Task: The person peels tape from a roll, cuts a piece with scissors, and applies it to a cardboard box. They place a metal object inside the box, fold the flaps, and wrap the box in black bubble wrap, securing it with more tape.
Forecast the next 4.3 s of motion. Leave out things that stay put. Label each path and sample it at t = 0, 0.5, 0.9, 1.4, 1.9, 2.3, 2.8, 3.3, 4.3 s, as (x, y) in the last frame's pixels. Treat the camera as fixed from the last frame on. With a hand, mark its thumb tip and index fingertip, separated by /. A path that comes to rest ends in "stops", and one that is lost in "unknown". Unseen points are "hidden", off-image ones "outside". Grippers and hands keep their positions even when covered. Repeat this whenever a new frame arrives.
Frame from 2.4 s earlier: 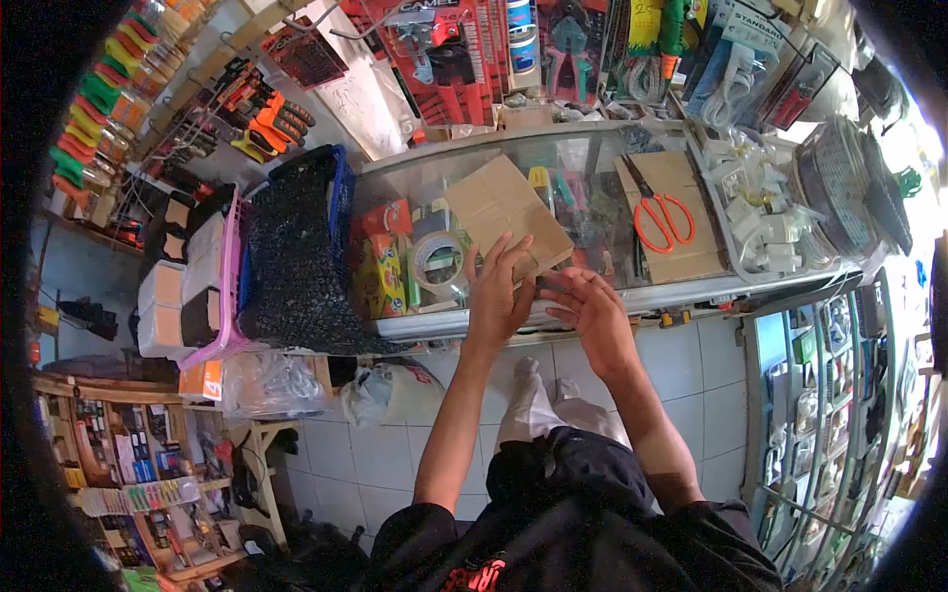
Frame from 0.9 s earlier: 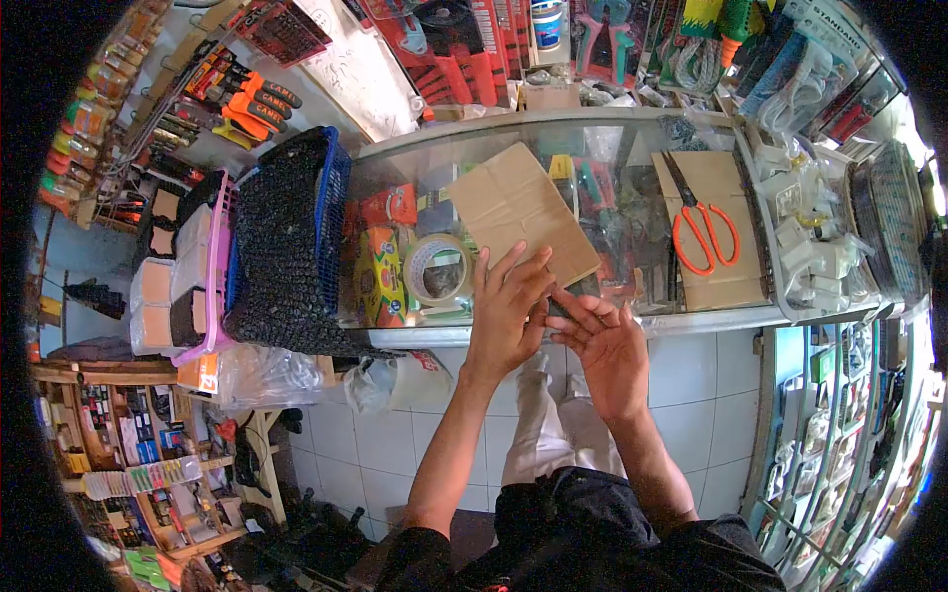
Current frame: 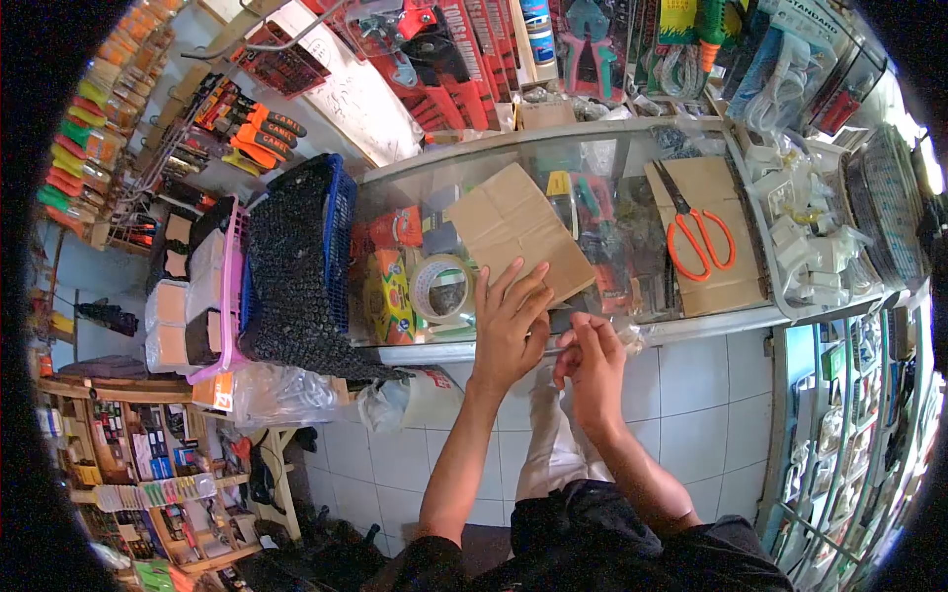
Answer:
left hand: (540, 315)/(548, 293) (538, 313)/(548, 292) (536, 314)/(548, 294) (553, 302)/(548, 291) (552, 308)/(553, 294) (557, 300)/(557, 282) stops
right hand: (582, 319)/(572, 322) (564, 302)/(554, 310) (559, 305)/(556, 308) (554, 313)/(559, 312) (559, 318)/(561, 319) (575, 405)/(580, 404) (609, 393)/(607, 397) (592, 391)/(589, 397) (567, 250)/(586, 237)

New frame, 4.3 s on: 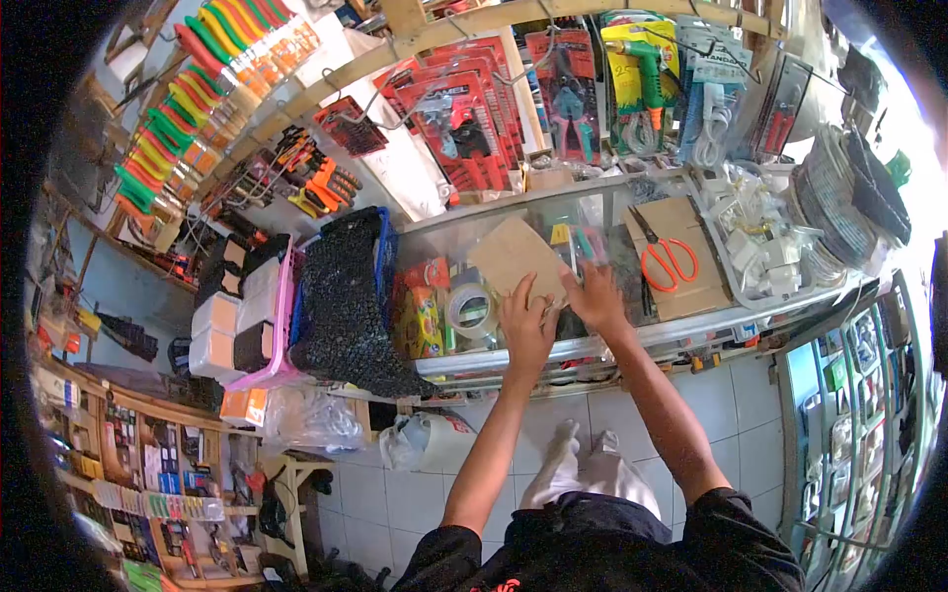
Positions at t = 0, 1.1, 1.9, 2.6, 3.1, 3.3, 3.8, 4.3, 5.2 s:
brown cardboard box: (523, 266) (528, 263) (526, 266) (525, 268) (530, 267) (532, 267) (558, 256) (584, 250) (575, 252)
wide black bubble wrap sheet: (344, 303) (344, 303) (344, 303) (344, 303) (344, 303) (344, 303) (344, 303) (340, 298) (398, 292)
left hand: (556, 307)/(548, 302) (555, 310)/(547, 300) (557, 315)/(542, 291) (548, 306)/(519, 280) (558, 312)/(519, 278) (556, 314)/(514, 280) (557, 328)/(521, 294) (361, 335)/(343, 328) (334, 351)/(312, 330)
right hand: (562, 275)/(577, 267) (560, 288)/(576, 284) (558, 288)/(573, 276) (563, 292)/(568, 279) (561, 289)/(567, 281) (559, 283)/(574, 287) (573, 255)/(591, 260) (600, 263)/(624, 252) (401, 292)/(413, 287)

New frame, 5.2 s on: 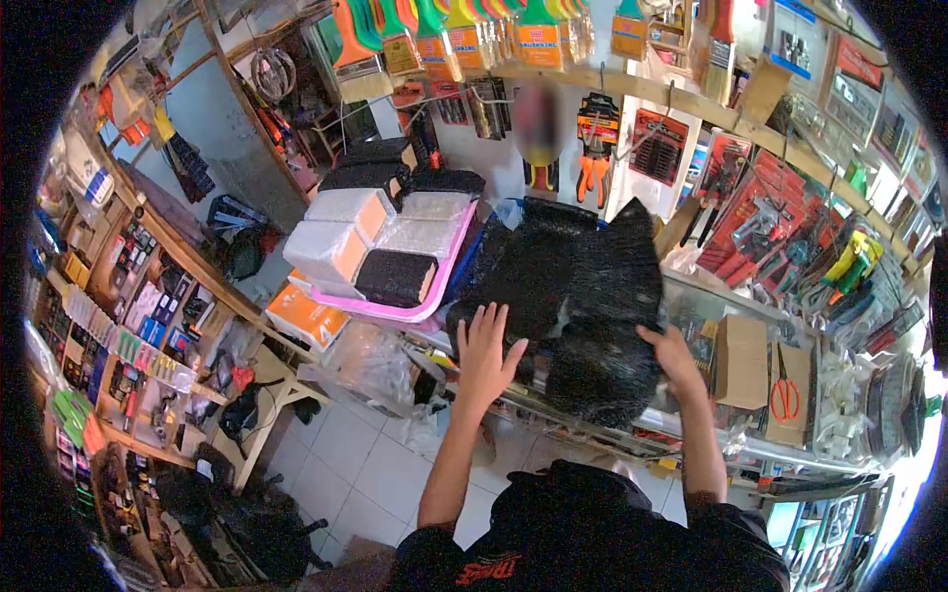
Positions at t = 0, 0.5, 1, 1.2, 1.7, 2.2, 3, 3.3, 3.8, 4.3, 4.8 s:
wide black bubble wrap sheet: (610, 318) (657, 363) (651, 368) (647, 369) (647, 373) (645, 363) (505, 293) (502, 292) (511, 283) stops
long black bubble wrap strip: (521, 281) (529, 280) (505, 293) (511, 282) (510, 279) (503, 265) (382, 412) (450, 508) (534, 548) (704, 413) (733, 398)
left hand: (525, 343)/(509, 307) (496, 333)/(497, 320) (471, 334)/(475, 320) (525, 361)/(503, 325) (515, 384)/(488, 343) (447, 311)/(440, 309) (292, 517)/(279, 503) outside (603, 508)/(603, 489) (766, 344)/(755, 325) (745, 420)/(746, 386)
right hand: (638, 328)/(635, 325) (685, 369)/(678, 368) (682, 364)/(677, 363) (677, 366)/(671, 357) (660, 392)/(657, 375) (679, 398)/(666, 361) (534, 234)/(523, 231) (533, 230)/(518, 246) (636, 371)/(570, 343) (701, 467)/(686, 458) (743, 387)/(737, 381)

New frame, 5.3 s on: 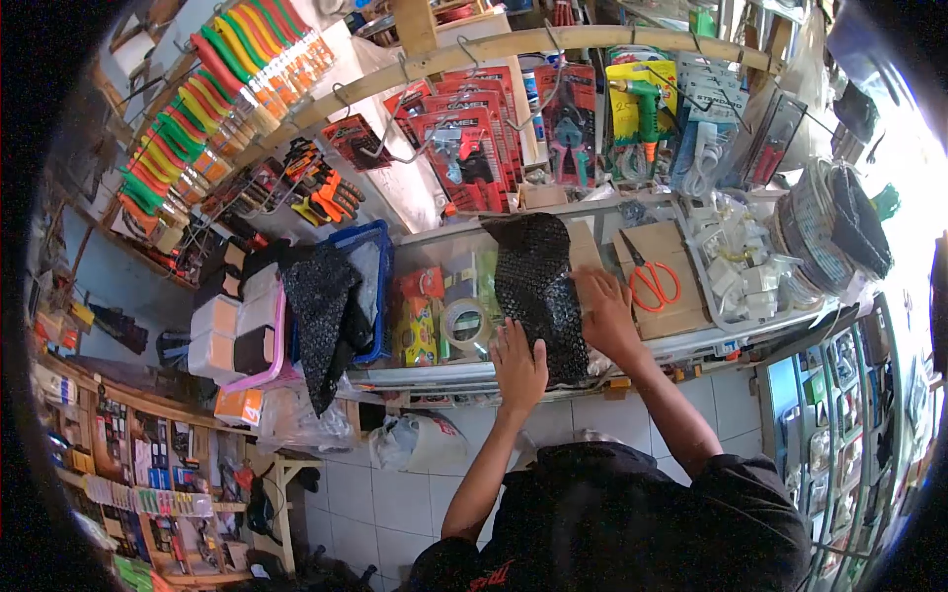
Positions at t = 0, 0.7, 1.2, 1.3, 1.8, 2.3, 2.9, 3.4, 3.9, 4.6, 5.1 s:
brown cardboard box: (584, 260) (587, 255) (623, 261) (628, 265) (560, 296) (539, 297) (533, 305) (532, 301) (532, 280) stops
long black bubble wrap strip: (539, 299) (537, 293) (542, 298) (548, 296) (528, 308) (532, 357) (535, 367) (529, 355) (533, 324) (535, 310) (540, 306)
left hand: (541, 343)/(515, 324) (545, 358)/(534, 325) (557, 333)/(543, 303) (559, 320)/(546, 290) (524, 397)/(488, 382) (513, 411)/(515, 400) (511, 411)/(514, 400) (507, 391)/(480, 345) (505, 327)/(483, 299) (561, 355)/(559, 316) (568, 356)/(564, 314)
right hand: (587, 314)/(576, 272) (575, 303)/(593, 261) (617, 304)/(651, 260) (620, 315)/(657, 268) (550, 353)/(585, 301) (514, 352)/(553, 309) (586, 428)/(568, 377) (578, 357)/(568, 339) (564, 325)/(574, 316) (571, 289)/(580, 293) (542, 219)/(570, 210)

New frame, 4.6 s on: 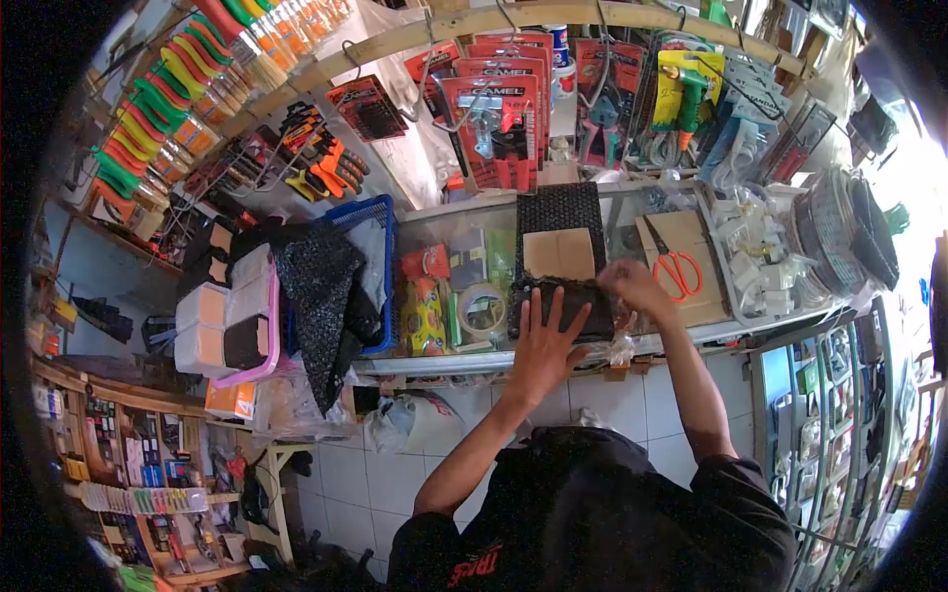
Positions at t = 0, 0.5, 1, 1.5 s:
long black bubble wrap strip: (563, 299) (562, 292) (564, 279) (560, 282)
right hand: (598, 277)/(605, 280) (562, 199)/(589, 191) (577, 243)/(575, 212) (595, 328)/(571, 318)

